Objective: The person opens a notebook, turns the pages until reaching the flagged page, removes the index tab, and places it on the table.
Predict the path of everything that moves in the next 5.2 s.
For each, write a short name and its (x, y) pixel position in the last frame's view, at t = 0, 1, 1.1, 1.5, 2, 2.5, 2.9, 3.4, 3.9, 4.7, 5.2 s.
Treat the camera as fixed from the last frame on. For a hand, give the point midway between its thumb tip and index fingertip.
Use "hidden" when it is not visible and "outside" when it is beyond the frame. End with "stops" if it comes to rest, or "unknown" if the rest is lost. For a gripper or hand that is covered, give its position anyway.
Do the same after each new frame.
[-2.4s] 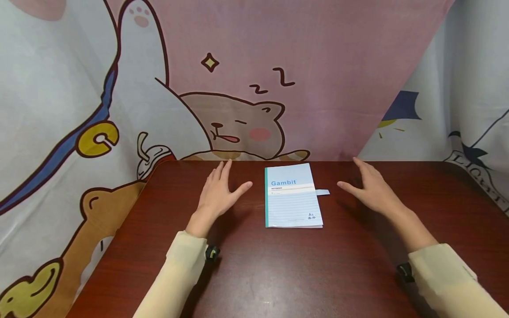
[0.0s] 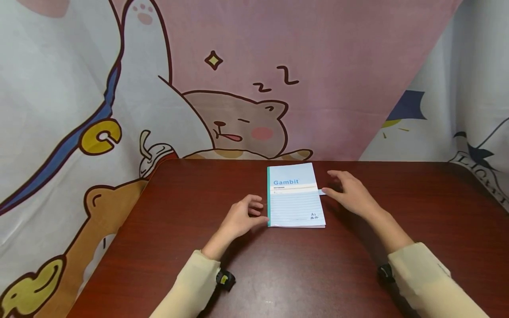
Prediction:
left hand: (271, 210) (273, 211) (274, 211) (274, 210) (275, 208) (275, 208) (277, 207) (280, 210) (283, 212) (287, 214) (287, 215)
right hand: (332, 181) (325, 189) (324, 190) (323, 191) (325, 189) (324, 186) (324, 184) (321, 178) (317, 173) (309, 169) (309, 169)

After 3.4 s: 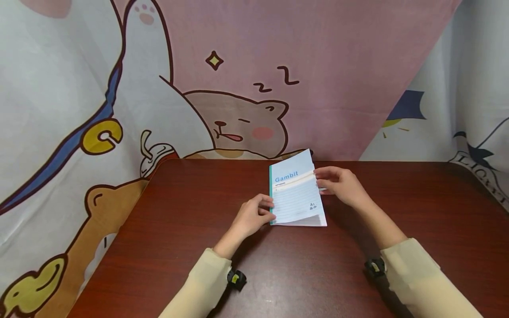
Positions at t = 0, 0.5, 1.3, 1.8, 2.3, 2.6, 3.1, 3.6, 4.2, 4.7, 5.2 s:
light blue lined notebook: (295, 191) (294, 190) (293, 189) (293, 189) (293, 190) (294, 191) (293, 193) (289, 192) (284, 191) (279, 191) (275, 191)
left hand: (280, 209) (283, 212) (287, 214) (287, 214) (284, 213) (282, 211) (276, 211) (269, 208) (264, 204) (249, 191) (237, 184)
right hand: (321, 178) (317, 173) (310, 169) (309, 169) (313, 169) (316, 171) (318, 172) (321, 174) (324, 175) (327, 175) (330, 175)

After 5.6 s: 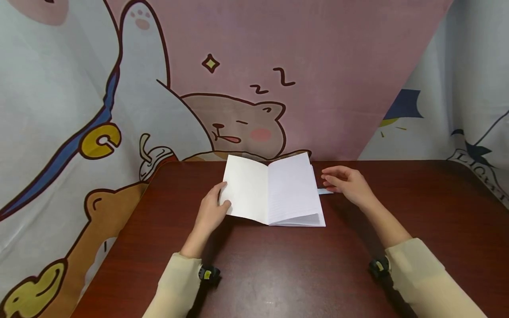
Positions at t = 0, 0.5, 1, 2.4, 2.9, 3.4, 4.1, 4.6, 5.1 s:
right hand: (330, 175) (328, 173) (322, 171) (315, 173) (314, 169) (313, 171) (315, 172) stops

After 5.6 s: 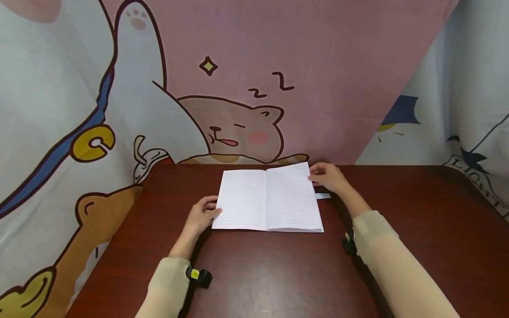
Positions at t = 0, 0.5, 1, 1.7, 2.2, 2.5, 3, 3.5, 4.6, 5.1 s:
right hand: (314, 175) (314, 172) (314, 171) (313, 169) (312, 168) (310, 168) (304, 171) (295, 175) (288, 183) (285, 184)

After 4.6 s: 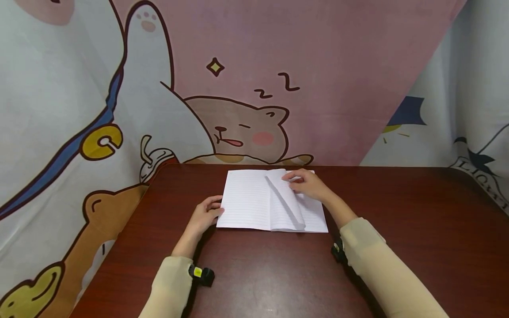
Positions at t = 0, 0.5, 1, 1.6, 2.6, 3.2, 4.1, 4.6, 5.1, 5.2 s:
right hand: (293, 183) (289, 184) (286, 186) (282, 187) (274, 189) (269, 191) (271, 188) (274, 185) (280, 181) (282, 180)

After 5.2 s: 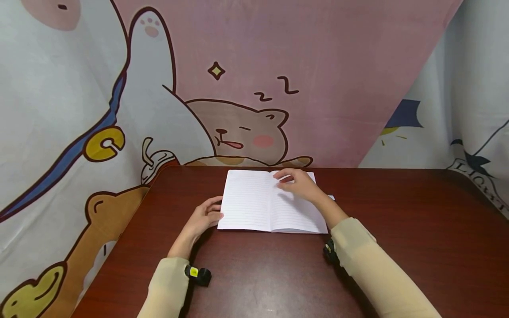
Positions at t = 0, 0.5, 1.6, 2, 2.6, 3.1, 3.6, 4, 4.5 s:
right hand: (282, 182) (289, 177) (300, 171) (302, 170) (307, 172) (310, 172) (312, 173) stops

